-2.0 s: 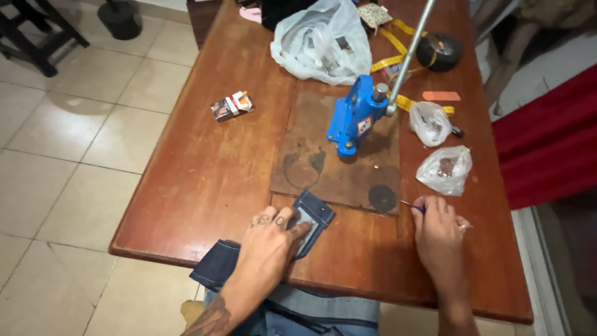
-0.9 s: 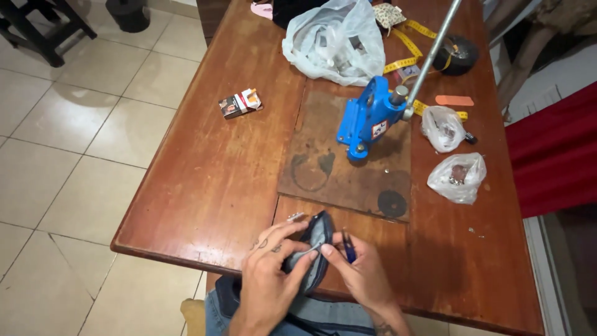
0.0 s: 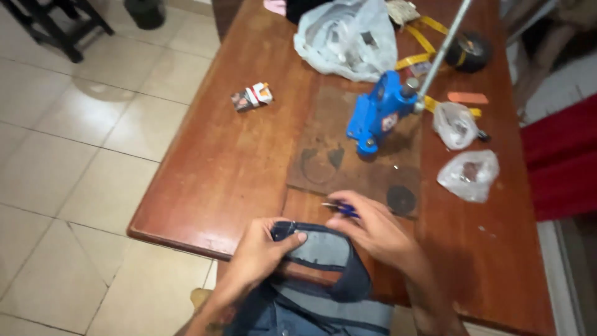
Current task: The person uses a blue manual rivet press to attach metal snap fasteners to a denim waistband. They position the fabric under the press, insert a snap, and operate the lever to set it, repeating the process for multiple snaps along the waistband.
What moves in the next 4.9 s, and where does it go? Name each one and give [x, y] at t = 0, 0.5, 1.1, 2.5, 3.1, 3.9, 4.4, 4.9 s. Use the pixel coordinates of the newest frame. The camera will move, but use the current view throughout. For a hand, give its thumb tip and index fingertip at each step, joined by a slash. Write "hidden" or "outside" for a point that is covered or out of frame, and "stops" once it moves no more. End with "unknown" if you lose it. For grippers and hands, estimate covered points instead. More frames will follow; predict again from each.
dark denim waistband: [325, 252] [321, 253] [375, 255] [304, 247] stops
purple thread snips: [342, 209] [366, 257] [563, 287] [315, 236] [315, 236] [310, 236] [307, 233] [307, 232]
left hand: [305, 236]/[303, 238] [308, 238]/[308, 240] [274, 212]/[268, 211] [291, 226]/[295, 235] [300, 234]/[302, 232] [297, 232]/[301, 236] [294, 233]/[297, 233] [293, 231]/[295, 236]
right hand: [337, 219]/[332, 205] [320, 264]/[355, 240] [521, 291]/[521, 283] [309, 243]/[317, 231] [308, 244]/[317, 227] [305, 244]/[315, 230] [304, 239]/[312, 226] [304, 238]/[313, 228]

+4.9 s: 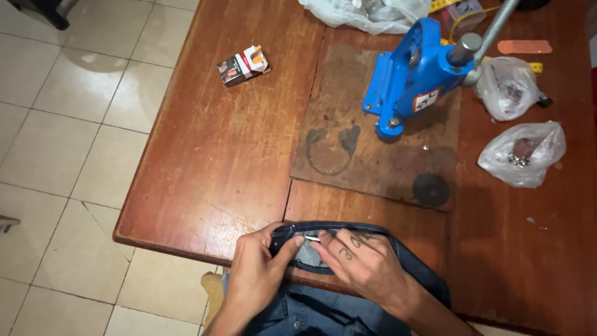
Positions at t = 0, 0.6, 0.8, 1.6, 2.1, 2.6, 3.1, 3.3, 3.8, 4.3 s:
purple thread snips: [315, 239] [322, 247] [324, 246] [313, 239] [340, 244] [338, 245] [335, 243] [334, 243] [323, 240] [347, 245]
left hand: [299, 236]/[302, 239] [298, 234]/[304, 238] [298, 234]/[304, 238] [295, 234]/[301, 238] [298, 230]/[302, 232] [309, 238]/[299, 225] [308, 237]/[297, 224] stops
right hand: [312, 245]/[322, 234] [316, 250]/[320, 242] [314, 251]/[321, 240] [312, 249]/[319, 241] [327, 247]/[333, 235] [328, 248]/[332, 236] [323, 247]/[331, 236] [323, 247]/[330, 235] [322, 248]/[331, 236] [332, 242]/[339, 236]

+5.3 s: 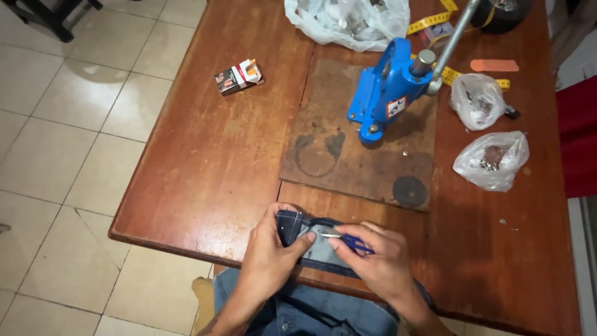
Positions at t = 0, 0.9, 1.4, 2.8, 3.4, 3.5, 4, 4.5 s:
purple thread snips: [349, 242] [339, 240] [324, 235] [345, 243] [341, 243] [337, 242] [330, 241] [332, 240]
right hand: [331, 239]/[337, 230] [327, 242]/[332, 230] [329, 241]/[326, 241] [337, 247]/[345, 237] [335, 246]/[341, 236] stops

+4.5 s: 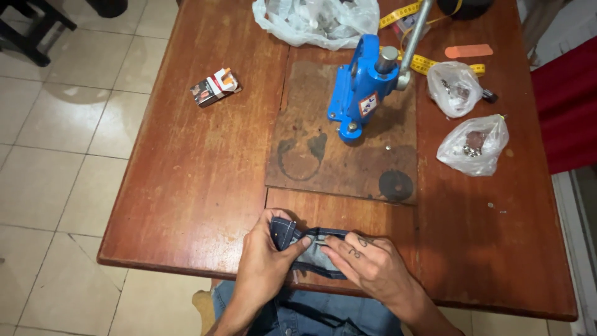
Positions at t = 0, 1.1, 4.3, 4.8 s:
purple thread snips: [323, 243] [322, 245] [486, 234] [486, 234]
right hand: [324, 249]/[328, 238] [325, 251]/[329, 240] [507, 175]/[503, 168] [496, 62]/[491, 59]

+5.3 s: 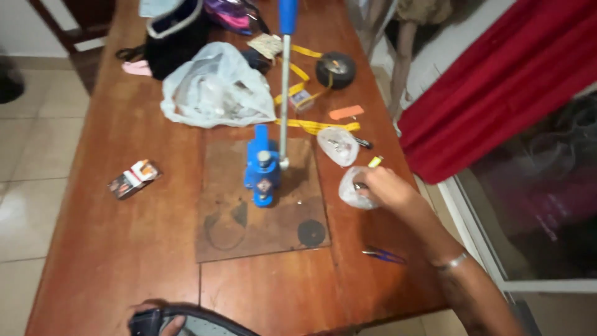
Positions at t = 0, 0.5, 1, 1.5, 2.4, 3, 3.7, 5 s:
dark denim waistband: [191, 323] [207, 335] outside [195, 328] [205, 330] outside outside outside
black marker pen: [363, 143] [363, 143] [363, 143] [363, 143] [334, 132] [347, 134] stops
small clear bag of snaps: [338, 146] [338, 146] [338, 146] [338, 146] [328, 154] [334, 154] stops
left hand: [181, 316]/[163, 309] [180, 316]/[159, 309] [178, 319]/[158, 312] [176, 317]/[157, 310] [179, 317]/[158, 309] [178, 319]/[162, 309] [189, 323]/[166, 317] outside
right hand: [360, 194]/[356, 184] [360, 187]/[359, 186] [290, 203]/[288, 196] [364, 195]/[364, 192] [335, 157]/[334, 153] [265, 198]/[277, 185] [283, 238]/[284, 231] outside

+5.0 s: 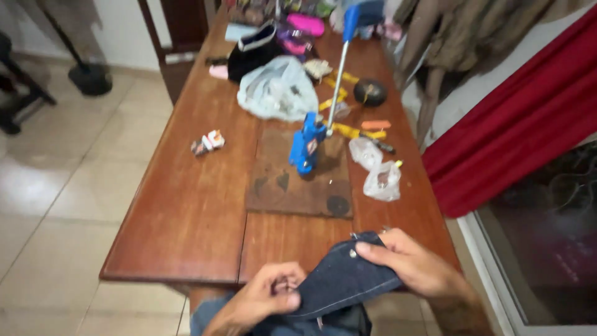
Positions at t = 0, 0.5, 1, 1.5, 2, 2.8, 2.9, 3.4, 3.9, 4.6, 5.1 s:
dark denim waistband: [336, 280] [362, 295] [301, 244] [251, 223] [238, 209] [230, 204] [229, 206] [231, 205] [229, 199] stops
left hand: [293, 300]/[300, 286] [286, 294]/[294, 301] [74, 224]/[42, 215] [213, 194]/[214, 177] [319, 200]/[320, 203] [304, 183]/[302, 190] [304, 183]/[304, 189] [307, 172]/[301, 180] [307, 164]/[303, 171] [307, 163]/[304, 169] [302, 163]/[302, 169]
right hand: [358, 250]/[342, 261] [425, 267]/[398, 269] [583, 215]/[560, 234] [354, 209]/[346, 222] [337, 201]/[336, 184] [322, 186]/[319, 188] [323, 186]/[320, 190] [321, 176]/[328, 171] [318, 163]/[324, 159] [317, 164]/[326, 159] [325, 163]/[327, 162]

